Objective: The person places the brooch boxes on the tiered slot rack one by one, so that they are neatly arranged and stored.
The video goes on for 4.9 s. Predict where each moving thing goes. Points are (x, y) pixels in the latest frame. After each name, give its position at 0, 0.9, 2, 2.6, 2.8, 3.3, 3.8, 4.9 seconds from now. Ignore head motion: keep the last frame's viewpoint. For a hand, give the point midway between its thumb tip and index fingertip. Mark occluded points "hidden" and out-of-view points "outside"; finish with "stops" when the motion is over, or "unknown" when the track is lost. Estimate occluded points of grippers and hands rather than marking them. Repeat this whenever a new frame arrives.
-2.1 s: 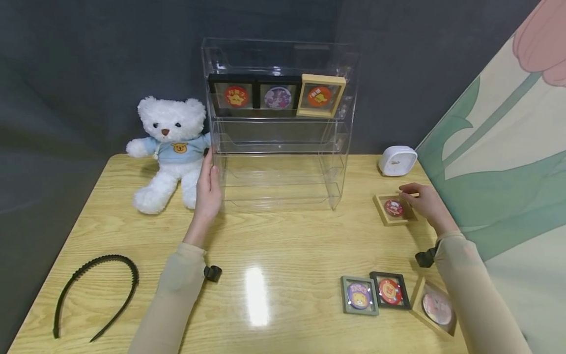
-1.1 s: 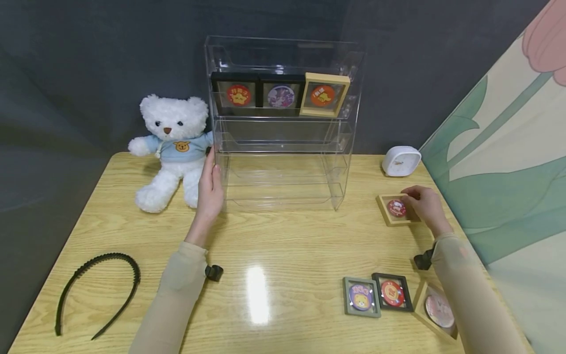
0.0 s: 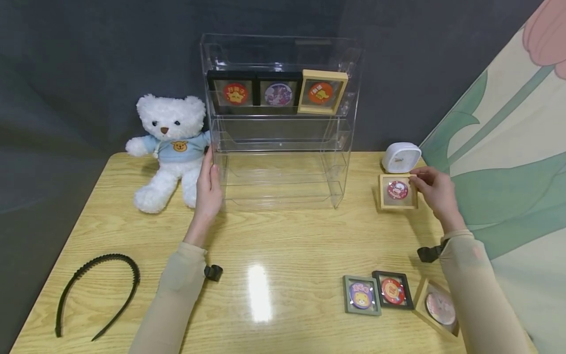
yellow box with red brooch: (398, 191) (390, 145) (300, 104) (252, 109) (247, 113) (239, 125) (236, 131) (236, 131)
right hand: (418, 176) (415, 125) (326, 80) (274, 92) (267, 97) (257, 113) (256, 120) (303, 130)

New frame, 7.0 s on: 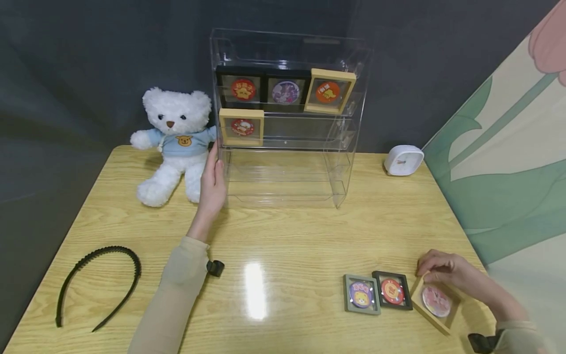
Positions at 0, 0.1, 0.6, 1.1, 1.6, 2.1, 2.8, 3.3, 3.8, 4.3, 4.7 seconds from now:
yellow box with pink brooch: (436, 301) (435, 297) (432, 278) (415, 236) (401, 204) (354, 149) (303, 110) (289, 119) (285, 126) stops
right hand: (428, 278) (428, 274) (435, 258) (431, 218) (421, 187) (376, 130) (322, 95) (306, 105) (301, 114) (302, 117) (305, 119)

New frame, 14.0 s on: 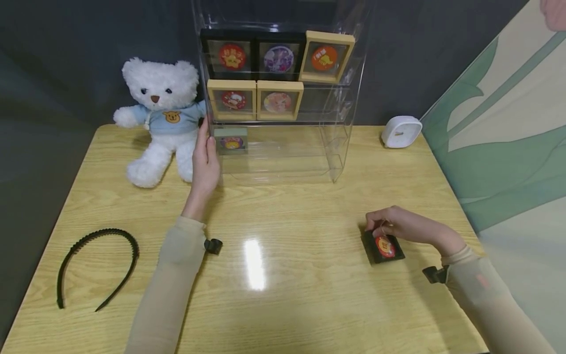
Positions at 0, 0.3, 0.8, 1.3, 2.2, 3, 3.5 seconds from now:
black box with red brooch: (383, 246) (377, 227) (357, 179) (327, 151) (267, 128) (263, 142) (262, 142)
right hand: (378, 237) (372, 217) (357, 169) (329, 141) (266, 122) (259, 136) (258, 135)

